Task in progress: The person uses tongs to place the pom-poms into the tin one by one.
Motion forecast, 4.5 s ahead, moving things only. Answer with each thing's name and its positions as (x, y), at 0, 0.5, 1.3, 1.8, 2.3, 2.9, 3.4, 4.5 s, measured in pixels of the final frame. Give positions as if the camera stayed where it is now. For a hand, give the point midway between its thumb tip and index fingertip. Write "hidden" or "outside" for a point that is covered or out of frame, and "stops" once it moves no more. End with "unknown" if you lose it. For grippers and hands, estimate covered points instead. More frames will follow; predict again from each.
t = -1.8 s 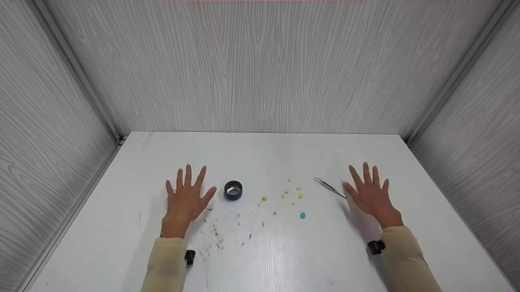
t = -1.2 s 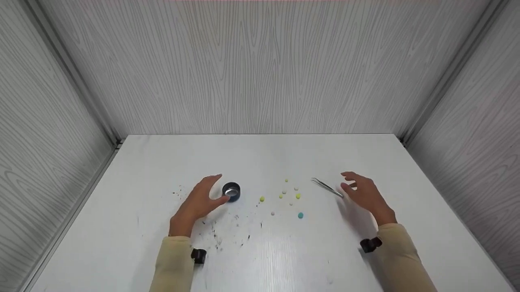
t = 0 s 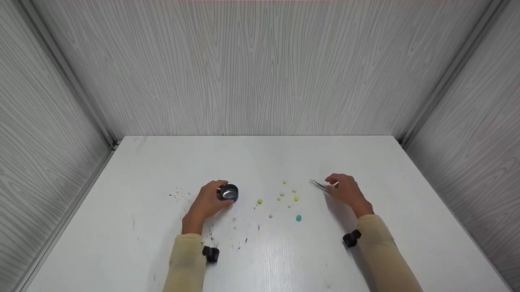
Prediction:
metal tweezers: (323, 188) (322, 186) (322, 186) (320, 179) (312, 180) (311, 184) stops
right hand: (323, 180) (319, 180) (318, 182) (316, 177) (307, 177) (307, 181) stops

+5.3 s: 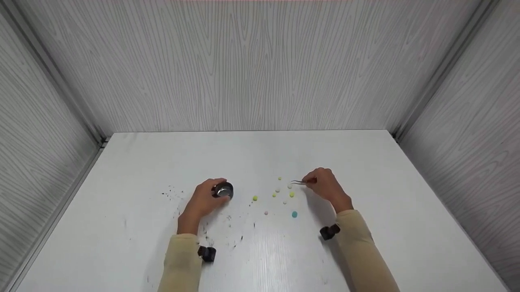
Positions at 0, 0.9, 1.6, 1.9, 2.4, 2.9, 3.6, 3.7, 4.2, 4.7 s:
metal tweezers: (304, 182) (306, 184) (303, 182) (301, 182) (301, 183) (288, 181) (261, 181) (258, 183) (246, 184) (238, 185)
white pom-pom: (289, 187) (289, 187) (289, 187) (286, 185) (285, 185) (274, 185) (247, 186) (244, 187) (232, 188) (225, 190)
right hand: (302, 178) (303, 180) (301, 179) (299, 178) (300, 179) (286, 178) (260, 177) (257, 178) (246, 179) (237, 180)

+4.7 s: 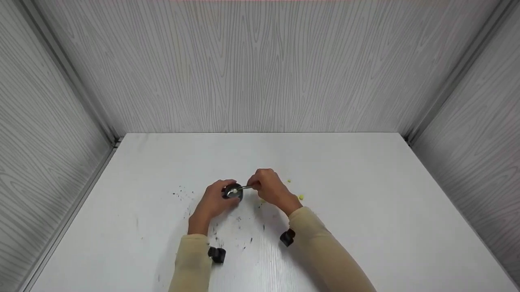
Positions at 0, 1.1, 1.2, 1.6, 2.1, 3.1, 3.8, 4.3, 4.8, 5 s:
metal tweezers: (248, 187) (259, 183) (262, 183) (275, 184) (281, 186) (282, 190) (281, 191) (278, 194) stops
right hand: (247, 181) (256, 179) (259, 179) (272, 180) (277, 182) (278, 187) (278, 188) stops

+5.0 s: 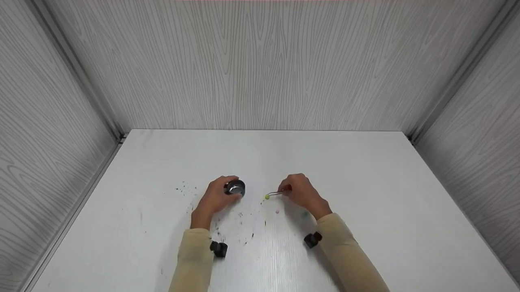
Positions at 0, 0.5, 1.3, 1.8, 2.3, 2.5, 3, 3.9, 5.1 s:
metal tweezers: (279, 192) (280, 191) (275, 187) (269, 183) (257, 182) (254, 182) (248, 183) (245, 184) (281, 177)
yellow pom-pom: (266, 197) (267, 195) (262, 191) (256, 186) (244, 185) (241, 186) (236, 186) (234, 187) (231, 190)
right hand: (277, 188) (278, 186) (273, 182) (268, 179) (256, 177) (253, 177) (247, 177) (244, 178) (277, 175)

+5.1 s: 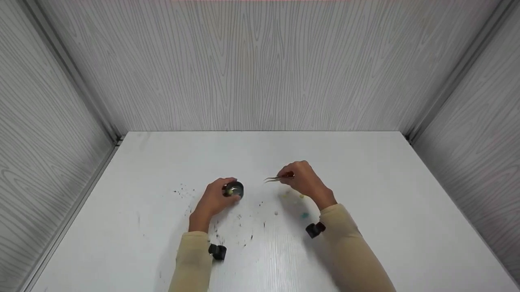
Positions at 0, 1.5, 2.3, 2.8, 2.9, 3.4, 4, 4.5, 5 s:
metal tweezers: (279, 178) (319, 185) (317, 189) (318, 189) (318, 189) (318, 190) (317, 188) stops
right hand: (276, 176) (314, 183) stops

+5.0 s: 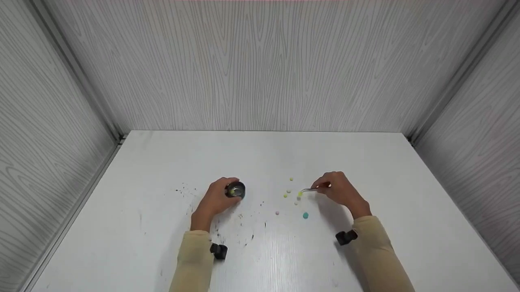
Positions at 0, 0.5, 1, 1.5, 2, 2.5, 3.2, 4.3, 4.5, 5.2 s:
metal tweezers: (315, 188) (311, 188) (304, 187) (291, 183) (281, 181) (272, 181) (259, 182) (250, 181) stops
yellow pom-pom: (300, 194) (296, 192) (289, 191) (276, 188) (265, 185) (258, 186) (246, 188) (239, 187) (237, 188) (238, 191)
right hand: (312, 185) (308, 184) (301, 182) (288, 180) (276, 177) (269, 176) (257, 177) (248, 176) stops

